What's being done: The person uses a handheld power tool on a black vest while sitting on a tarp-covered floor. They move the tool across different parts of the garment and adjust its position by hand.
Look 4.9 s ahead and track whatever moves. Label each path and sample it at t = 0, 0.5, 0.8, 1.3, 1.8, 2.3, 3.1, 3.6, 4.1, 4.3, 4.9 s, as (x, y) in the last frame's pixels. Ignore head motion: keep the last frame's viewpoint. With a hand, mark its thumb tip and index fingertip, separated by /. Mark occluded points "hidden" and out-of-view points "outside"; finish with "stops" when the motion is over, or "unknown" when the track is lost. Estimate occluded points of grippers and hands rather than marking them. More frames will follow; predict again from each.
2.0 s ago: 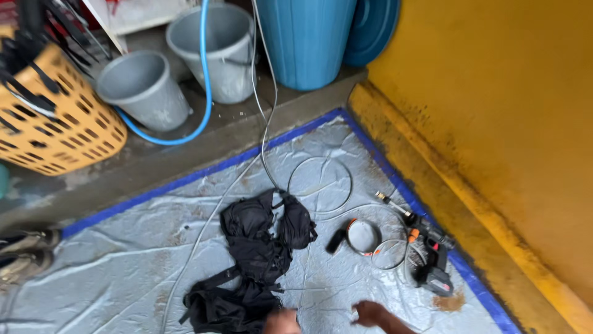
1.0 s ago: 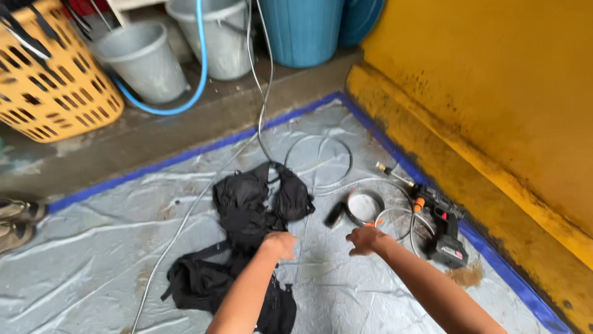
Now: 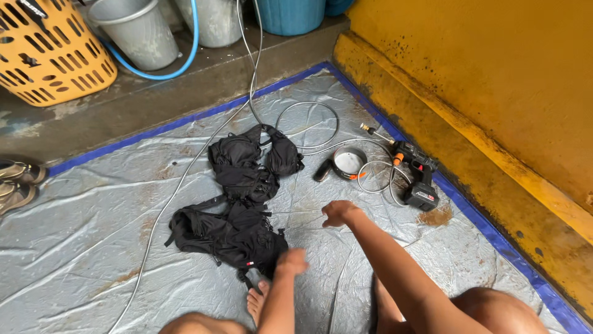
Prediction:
black vest pack with buckled flap: (252, 165) (252, 165) (252, 165) (252, 165) (255, 159) (311, 217) (313, 229) (325, 229) (324, 228) (322, 228) (315, 222)
left hand: (309, 264)/(303, 259) (296, 228)/(287, 215) (280, 222)/(269, 209) (265, 213)/(256, 199) (265, 188)/(264, 182) (304, 250)/(306, 252) (290, 216)/(284, 217) (312, 211)/(309, 217) (307, 204)/(308, 211) (307, 203)/(309, 209) (304, 184)/(306, 191)
right hand: (322, 226)/(325, 214) (306, 219)/(311, 210) (305, 221)/(310, 211) (311, 238)/(313, 226) (315, 216)/(317, 210) (344, 235)/(346, 230) (340, 240)/(358, 219) (311, 222)/(316, 212) (322, 212)/(321, 210) (316, 205)/(321, 206) (319, 193)/(326, 190)

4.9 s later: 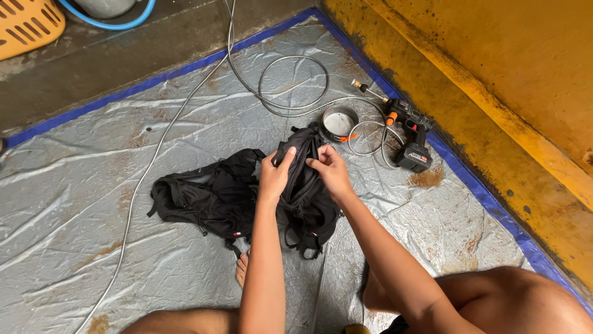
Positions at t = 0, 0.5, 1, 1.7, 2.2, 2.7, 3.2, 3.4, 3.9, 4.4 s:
black vest pack with buckled flap: (306, 190) (300, 184) (298, 190) (283, 191) (292, 204) (296, 204) (294, 208) (294, 210) (287, 208) (298, 193)
left hand: (293, 151)/(295, 158) (283, 146)/(290, 155) (286, 146)/(291, 157) (250, 153)/(256, 162) (276, 163)/(271, 150) (300, 174)/(300, 180) (280, 179)/(275, 181) (280, 182)/(277, 175) (261, 191)/(235, 188) (280, 169)/(277, 162)
right hand: (309, 160)/(316, 156) (297, 164)/(303, 147) (292, 173)/(296, 171) (290, 203)/(295, 188) (293, 187)/(292, 185) (314, 158)/(316, 151) (302, 216)/(300, 206) (300, 213)/(301, 209) (318, 210)/(323, 200) (325, 202)/(326, 200)

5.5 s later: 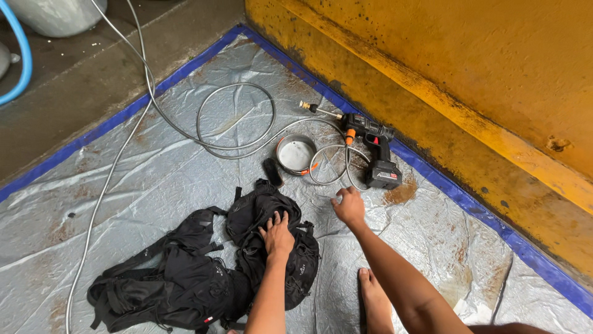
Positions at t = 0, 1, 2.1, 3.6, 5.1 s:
black vest pack with buckled flap: (273, 241) (275, 235) (264, 247) (257, 267) (243, 229)
black cordless pressure washer gun: (371, 137) (355, 164) (319, 193) (319, 255) (299, 235)
left hand: (286, 230)/(286, 212) (292, 224)/(289, 205) (277, 277)/(266, 259) (222, 240)/(196, 230) (228, 248)/(211, 227)
right hand: (330, 199)/(337, 197) (330, 202)/(357, 193) (314, 203)/(316, 197) (339, 262)/(350, 239) (324, 249)/(332, 230)

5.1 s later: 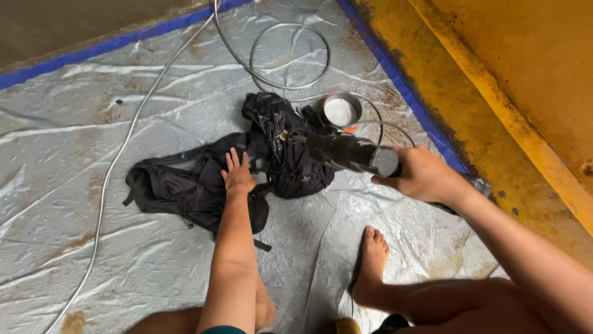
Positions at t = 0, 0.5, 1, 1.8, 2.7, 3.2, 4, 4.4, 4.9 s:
black vest pack with buckled flap: (292, 153) (292, 153) (292, 153) (292, 153) (288, 192) (297, 192) (287, 177) (270, 85) (261, 140)
black vest pack with red-white tag: (193, 192) (196, 200) (190, 208) (172, 241) stops
black cordless pressure washer gun: (366, 158) (345, 157) (341, 153) (334, 155) (372, 156) (366, 156) (392, 135) (408, 113) (382, 140)
left hand: (254, 176)/(244, 154) (246, 198)/(240, 171) (238, 195)/(240, 186) (270, 190)/(264, 167) (259, 160)/(258, 166) (265, 155)/(250, 159) (262, 134)/(247, 117) (268, 43)/(245, 41) (273, 179)/(271, 184)
right hand: (371, 185)/(380, 172) (348, 177)/(352, 152) (345, 171)/(350, 156) (340, 176)/(345, 157) (376, 181)/(388, 169) (371, 180)/(380, 169) (391, 163)/(403, 158) (406, 146)/(418, 148) (383, 163)/(394, 157)

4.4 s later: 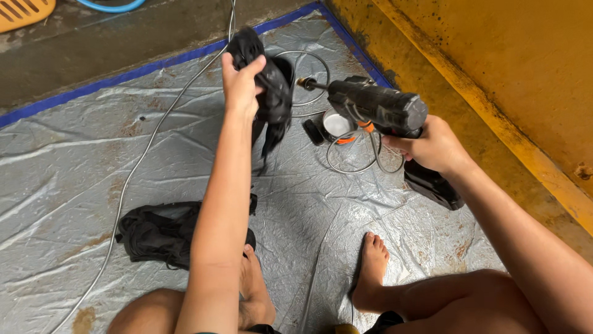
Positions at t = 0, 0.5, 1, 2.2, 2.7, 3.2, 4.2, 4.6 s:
black vest pack with buckled flap: (266, 93) (262, 148) stops
black cordless pressure washer gun: (385, 113) (362, 137) (350, 161) (342, 154) (332, 145) (324, 146) (328, 169) (320, 165)
left hand: (263, 58)/(245, 57) (274, 187)/(273, 193) (282, 210)/(273, 191) (294, 218)/(286, 197) (296, 219)/(286, 196) (280, 205)/(262, 186) (287, 214)/(279, 191) (291, 215)/(280, 193)
right hand: (385, 142)/(396, 144) (364, 157)/(375, 153) (359, 183)/(370, 173) (351, 171)/(353, 159) (341, 165)/(343, 150) (330, 167)/(334, 148) (342, 186)/(350, 173) (334, 183)/(336, 169)

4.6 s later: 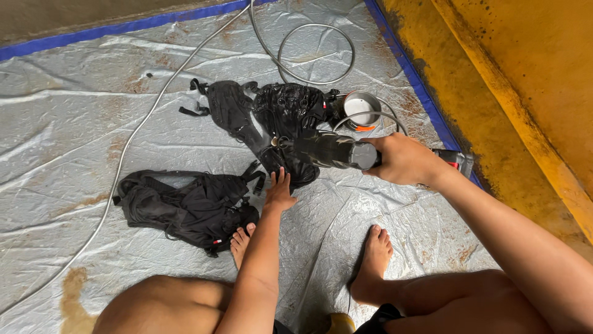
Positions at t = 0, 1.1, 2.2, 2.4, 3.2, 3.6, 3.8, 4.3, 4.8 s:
black cordless pressure washer gun: (347, 153) (326, 139) (327, 136) (336, 132) (383, 123) (385, 133) (381, 135) (384, 146) (379, 146)
right hand: (361, 174)/(363, 160) (341, 161)/(339, 134) (341, 158)/(338, 134) (348, 153)/(351, 134) (388, 148)/(395, 132) (394, 155)/(399, 141) (391, 158)/(396, 144) (394, 170)/(399, 158) (391, 166)/(397, 154)

